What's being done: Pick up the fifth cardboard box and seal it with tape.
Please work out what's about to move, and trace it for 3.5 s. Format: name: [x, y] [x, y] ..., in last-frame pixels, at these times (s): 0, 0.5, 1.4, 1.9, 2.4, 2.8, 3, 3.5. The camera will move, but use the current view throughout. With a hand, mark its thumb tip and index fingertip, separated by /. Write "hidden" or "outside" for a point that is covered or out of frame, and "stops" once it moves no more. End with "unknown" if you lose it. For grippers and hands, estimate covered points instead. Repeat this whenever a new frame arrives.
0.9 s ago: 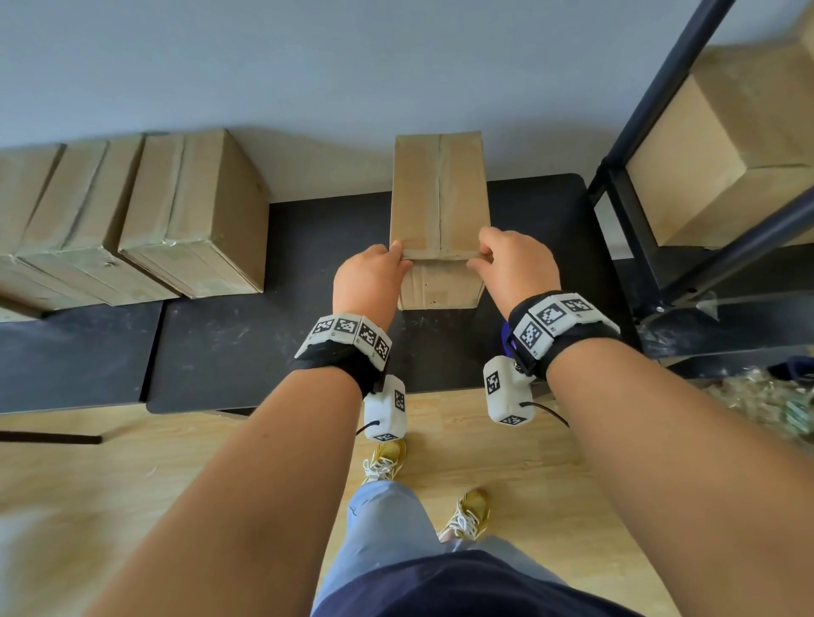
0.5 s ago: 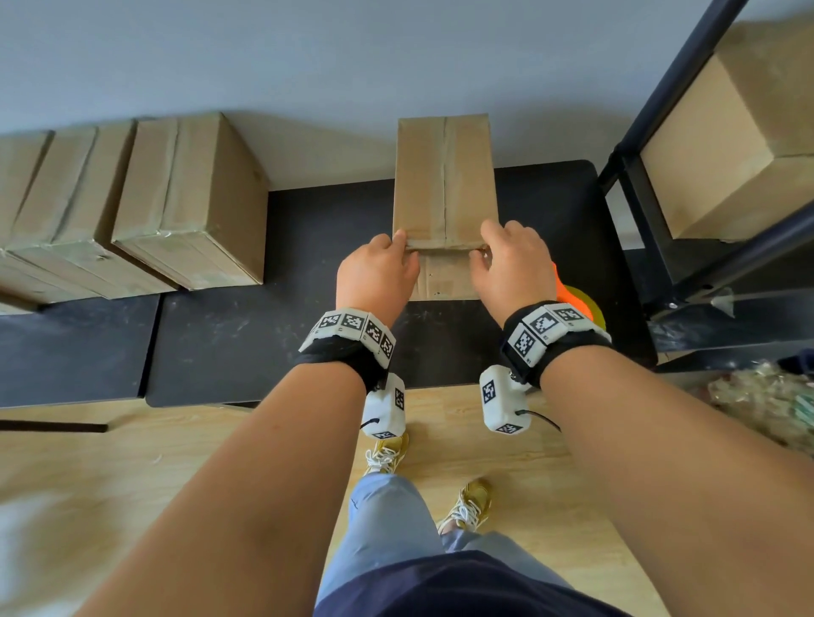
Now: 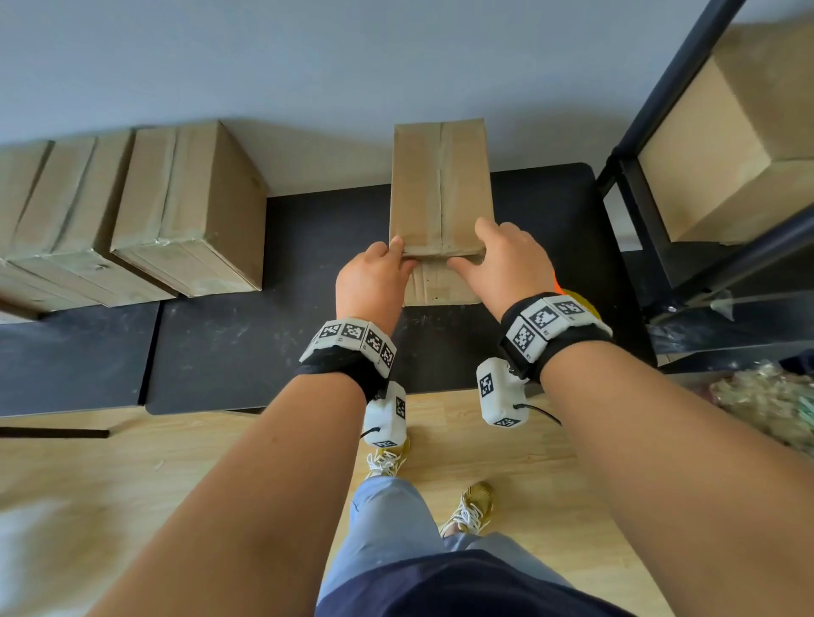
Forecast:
taped cardboard box: [440, 211] [441, 212] [353, 217] [271, 201] stops
orange tape dispenser: [572, 300] [572, 300] [572, 300] [572, 300] [572, 300] [557, 306] [553, 302] [463, 297]
left hand: [412, 257]/[395, 241] [391, 258]/[396, 235] [306, 272]/[300, 280] [218, 263]/[217, 241] [268, 262]/[272, 220] [416, 305]/[417, 256] [423, 320]/[423, 283] [356, 334]/[351, 306]
right hand: [451, 258]/[481, 252] [492, 254]/[494, 263] [394, 245]/[382, 237] [307, 238]/[288, 212] [380, 247]/[377, 226] [508, 317]/[527, 301] [504, 339]/[529, 346] [425, 339]/[443, 331]

